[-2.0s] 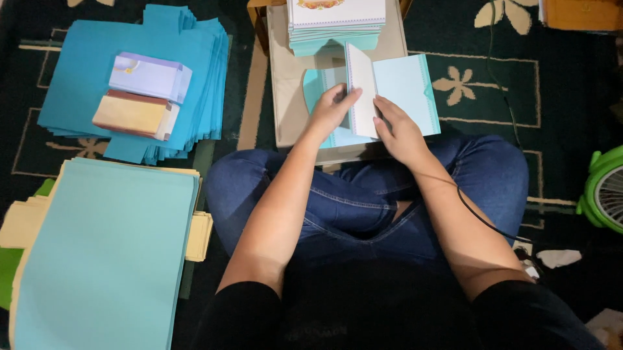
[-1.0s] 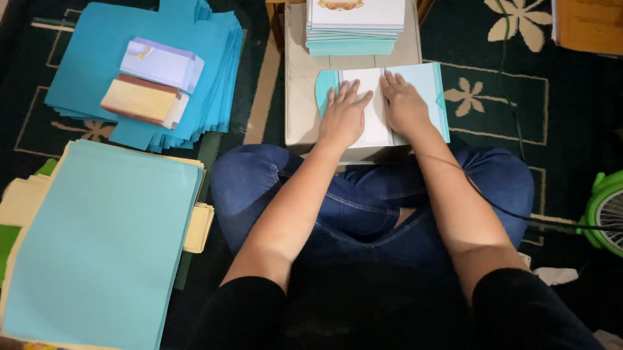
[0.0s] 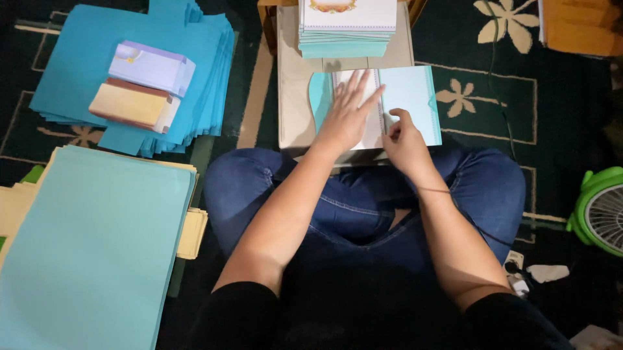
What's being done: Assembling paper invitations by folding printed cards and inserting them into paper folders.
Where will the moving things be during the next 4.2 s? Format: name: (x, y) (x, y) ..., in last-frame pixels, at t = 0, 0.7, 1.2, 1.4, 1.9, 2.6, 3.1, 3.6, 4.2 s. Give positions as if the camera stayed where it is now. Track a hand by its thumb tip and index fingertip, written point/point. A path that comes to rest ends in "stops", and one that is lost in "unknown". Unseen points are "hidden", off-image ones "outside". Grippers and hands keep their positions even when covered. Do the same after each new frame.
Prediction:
teal and white invitation card: (350, 108) (360, 121) (372, 99) (353, 109) (340, 115) (342, 117) (351, 111) (342, 115) (337, 117)
left hand: (361, 113)/(381, 87) (373, 109)/(378, 105) (341, 91)/(337, 85) (341, 107)/(328, 76) (337, 113)/(343, 94) (339, 113)/(345, 101) (354, 117)/(373, 111) (352, 114)/(360, 114) (346, 111)/(342, 89)
right hand: (384, 139)/(392, 114) (390, 127)/(388, 126) (393, 119)/(407, 98) (379, 120)/(386, 101) (364, 127)/(352, 106) (375, 143)/(369, 132) (395, 110)/(392, 104) (386, 116)/(378, 111) (357, 122)/(350, 100)

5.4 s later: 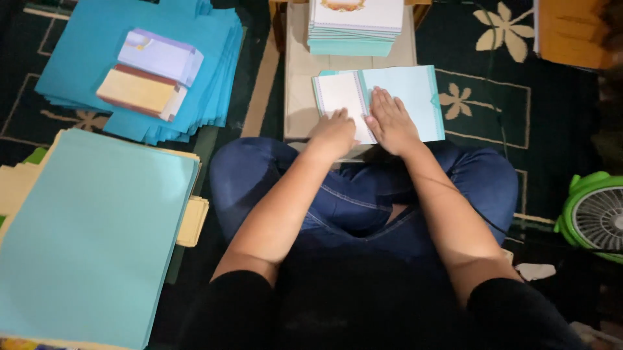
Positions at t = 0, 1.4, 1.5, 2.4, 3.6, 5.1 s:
teal and white invitation card: (343, 107) hidden hidden hidden (356, 13) (356, 13)
teal and white invitation card: (397, 99) (382, 102) (380, 103) (371, 98) (358, 105) (358, 103)
left hand: (359, 145)/(349, 118) (384, 126)/(387, 101) (385, 130)/(387, 103) (382, 86)/(382, 91) (366, 105)/(361, 83) (350, 103)/(357, 74)
right hand: (368, 115)/(373, 93) (431, 85)/(448, 74) (430, 106)/(439, 101) (384, 130)/(382, 104) (382, 119)/(381, 97) (379, 122)/(394, 96)

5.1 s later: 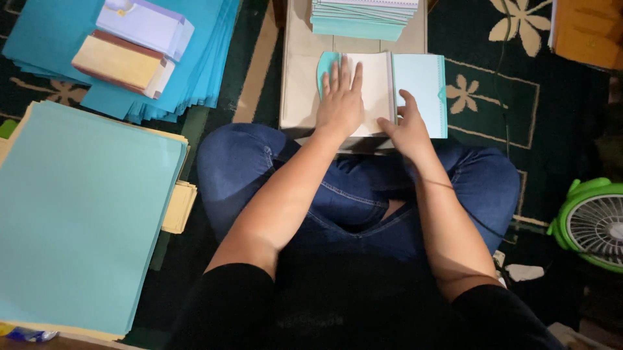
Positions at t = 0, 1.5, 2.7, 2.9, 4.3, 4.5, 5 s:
teal and white invitation card: (362, 95) (350, 98) (348, 93) stops
left hand: (353, 95)/(363, 63) (351, 92)/(354, 70) (369, 95)/(377, 93) (361, 95)/(363, 69) (358, 90)/(352, 66) (379, 126)/(372, 89) (356, 142)/(361, 108)
right hand: (383, 117)/(402, 90) (361, 84)/(356, 58) (381, 112)/(375, 110) (375, 114)/(372, 107) (376, 125)/(376, 94) (383, 128)/(383, 96) (392, 128)/(402, 93)

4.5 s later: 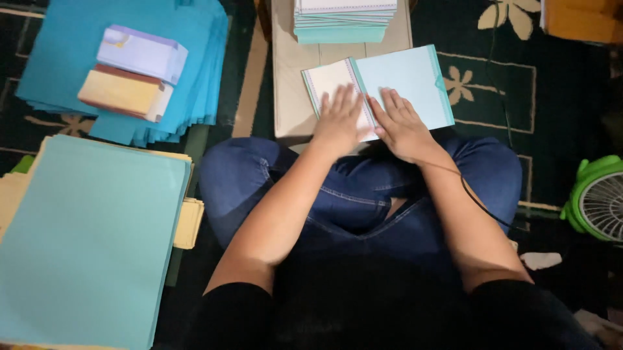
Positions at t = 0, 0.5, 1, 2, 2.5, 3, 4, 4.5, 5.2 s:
teal and white invitation card: (337, 102) (332, 100) (328, 103) outside (344, 7) stops
teal and white invitation card: (393, 89) (393, 89) (393, 89) (393, 89) (375, 98) (376, 96) (349, 98) stops
left hand: (370, 128)/(360, 93) (350, 146)/(352, 112) (326, 153)/(334, 109) (330, 82)/(329, 63) (382, 146)/(385, 102) (383, 141)/(384, 108) (355, 101)/(350, 78) (354, 101)/(350, 77) (348, 97)/(343, 76)
right hand: (373, 129)/(371, 99) (382, 129)/(389, 93) (382, 124)/(376, 105) outside (431, 97)/(440, 90) (433, 91)/(443, 71) (384, 121)/(374, 102) (379, 114)/(372, 89) (380, 125)/(380, 104)

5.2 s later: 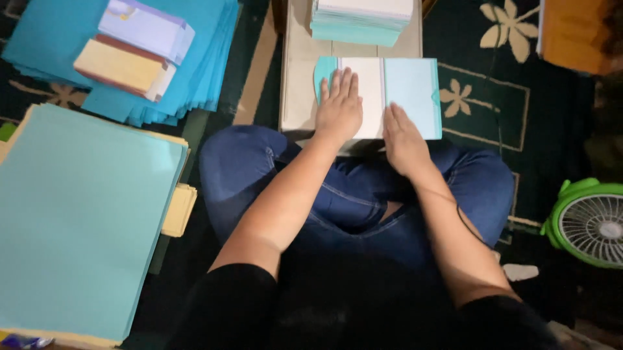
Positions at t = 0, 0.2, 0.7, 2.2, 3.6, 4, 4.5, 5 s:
teal and white invitation card: (358, 98) (356, 98) (382, 70) (351, 99) stops
left hand: (360, 95)/(356, 74) (350, 97)/(353, 72) (361, 80)/(366, 73) (351, 102)/(368, 94) (365, 99)/(364, 74) (360, 96)/(355, 72) (357, 94)/(353, 71) (352, 97)/(355, 72)
right hand: (387, 126)/(388, 106) (382, 116)/(399, 97) (412, 101)/(439, 77) (391, 114)/(396, 94) (381, 127)/(378, 111) (369, 92)/(364, 69) (374, 105)/(365, 82) (364, 124)/(372, 109)

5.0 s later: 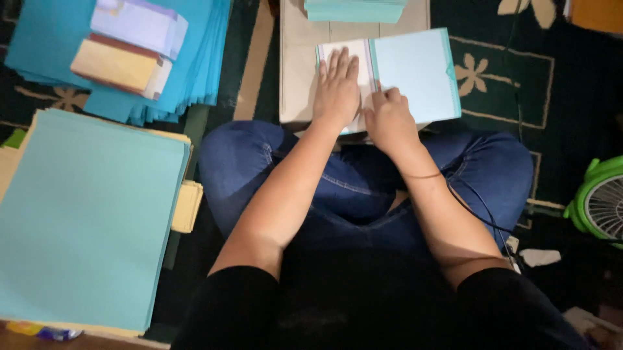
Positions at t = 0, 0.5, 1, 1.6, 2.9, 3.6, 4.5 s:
teal and white invitation card: (349, 86) (383, 60) (389, 57) (389, 58) outside stops
teal and white invitation card: (403, 78) (403, 78) (403, 78) (403, 78) (378, 80) (384, 90) (360, 89)
left hand: (353, 82)/(355, 54) (368, 78)/(376, 60) (354, 63)/(349, 51) (352, 61)/(349, 49) (393, 117)/(392, 86) (362, 67)/(348, 35) (365, 86)/(364, 61)
right hand: (367, 111)/(375, 94) (439, 59)/(401, 56) (428, 64)/(425, 53) (427, 62)/(424, 54) (445, 91)/(454, 80) (397, 114)/(384, 94) (369, 72)/(374, 43)

